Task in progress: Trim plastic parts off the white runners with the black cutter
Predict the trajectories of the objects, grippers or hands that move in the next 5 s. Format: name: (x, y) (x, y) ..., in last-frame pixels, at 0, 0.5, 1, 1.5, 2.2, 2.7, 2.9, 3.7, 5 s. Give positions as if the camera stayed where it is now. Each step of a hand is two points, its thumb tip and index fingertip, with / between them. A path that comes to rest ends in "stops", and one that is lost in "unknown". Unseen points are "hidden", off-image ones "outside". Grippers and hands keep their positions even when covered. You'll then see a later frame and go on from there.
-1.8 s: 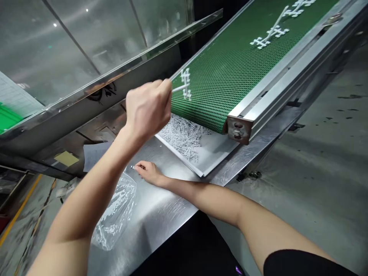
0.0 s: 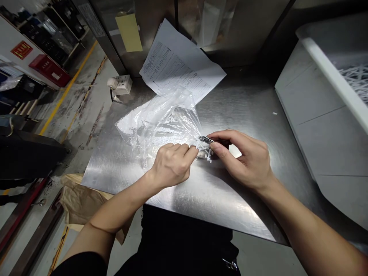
black cutter: (207, 140) (206, 141) (203, 141) (201, 147) (200, 147) (202, 146) (209, 139) (206, 141) (203, 144)
white plastic runner: (204, 152) (205, 151) (203, 154) (204, 154) (204, 154) (203, 154) (199, 149) (191, 144) (191, 146)
left hand: (184, 153)/(188, 158) (187, 155)/(190, 160) (192, 156)/(189, 163) (191, 157)/(189, 162) (191, 157)/(190, 163) (194, 157)/(190, 165) (185, 150)/(186, 158) (179, 143)/(183, 148) (182, 146)/(179, 151)
right hand: (213, 143)/(207, 140) (211, 142)/(207, 141) (207, 141)/(205, 144) (207, 148)/(203, 147) (204, 148)/(201, 150) (204, 144)/(204, 149) (212, 138)/(209, 139) (212, 142)/(208, 140) (208, 145)/(204, 144)

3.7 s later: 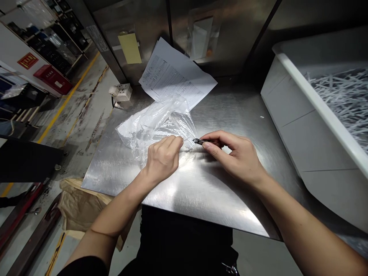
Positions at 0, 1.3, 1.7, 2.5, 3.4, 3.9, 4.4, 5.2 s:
black cutter: (200, 142) (196, 145) (196, 146) (196, 150) (200, 141) (199, 141) (198, 143) (197, 146)
white plastic runner: (187, 146) (187, 148) (186, 148) (188, 150) (191, 149) (199, 151) stops
left hand: (175, 144)/(179, 149) (178, 147)/(175, 152) (177, 148)/(175, 152) (180, 150)/(177, 154) (183, 150)/(181, 155) (182, 155)/(185, 159) (185, 156)/(186, 162) (186, 157)/(185, 161)
right hand: (204, 142)/(201, 141) (201, 146)/(198, 145) (199, 147)/(196, 145) (198, 148)/(197, 152) (202, 142)/(200, 142) (203, 142)/(200, 141) (200, 143)/(198, 144) (201, 147)/(197, 146)

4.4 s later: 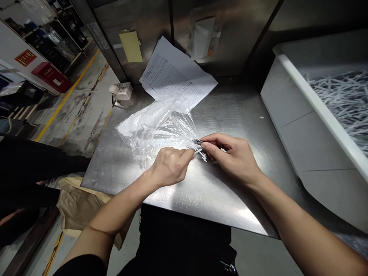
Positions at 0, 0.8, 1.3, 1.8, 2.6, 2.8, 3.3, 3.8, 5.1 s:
white plastic runner: (200, 152) (199, 153) (198, 153) (198, 152) (185, 141) (185, 141) (188, 143) (187, 145) (187, 148)
left hand: (186, 155)/(186, 161) (186, 156)/(186, 160) (185, 156)/(185, 160) (190, 153)/(187, 159) (180, 143)/(180, 149) (180, 143)/(181, 148) (180, 145)/(183, 150) (179, 145)/(180, 147) (180, 146)/(179, 149)

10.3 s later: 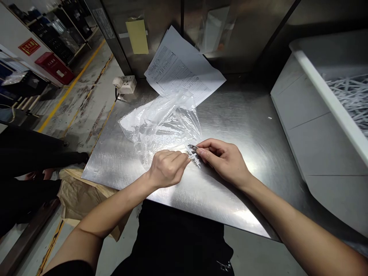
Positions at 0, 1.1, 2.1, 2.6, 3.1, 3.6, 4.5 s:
white plastic runner: (194, 156) (194, 157) (181, 147) (184, 148) (185, 148) (185, 149) (185, 152)
left hand: (188, 159)/(184, 164) (187, 158)/(181, 165) (176, 150)/(179, 155) (176, 150)/(178, 157) (177, 151)/(178, 159) (177, 150)/(177, 156) (179, 151)/(179, 155)
right hand: (196, 149)/(196, 151) (195, 152)/(193, 152) (201, 147)/(199, 143) (202, 149)/(198, 145) (203, 149)/(197, 146) (201, 147)/(199, 145) (197, 150)/(195, 153)

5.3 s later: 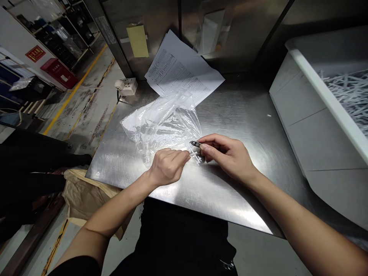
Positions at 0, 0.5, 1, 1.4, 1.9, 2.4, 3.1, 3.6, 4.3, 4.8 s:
white plastic runner: (195, 155) (195, 154) (195, 155) (195, 155) (196, 155) (195, 156) (189, 150) (183, 146) (186, 150) (186, 151)
left hand: (186, 156)/(187, 159) (185, 156)/(185, 163) (188, 158)/(184, 164) (188, 158)/(185, 164) (188, 158)/(185, 163) (189, 157)/(184, 163) (181, 152)/(182, 157) (177, 148)/(179, 155) (179, 151)/(182, 153) (179, 152)/(181, 155)

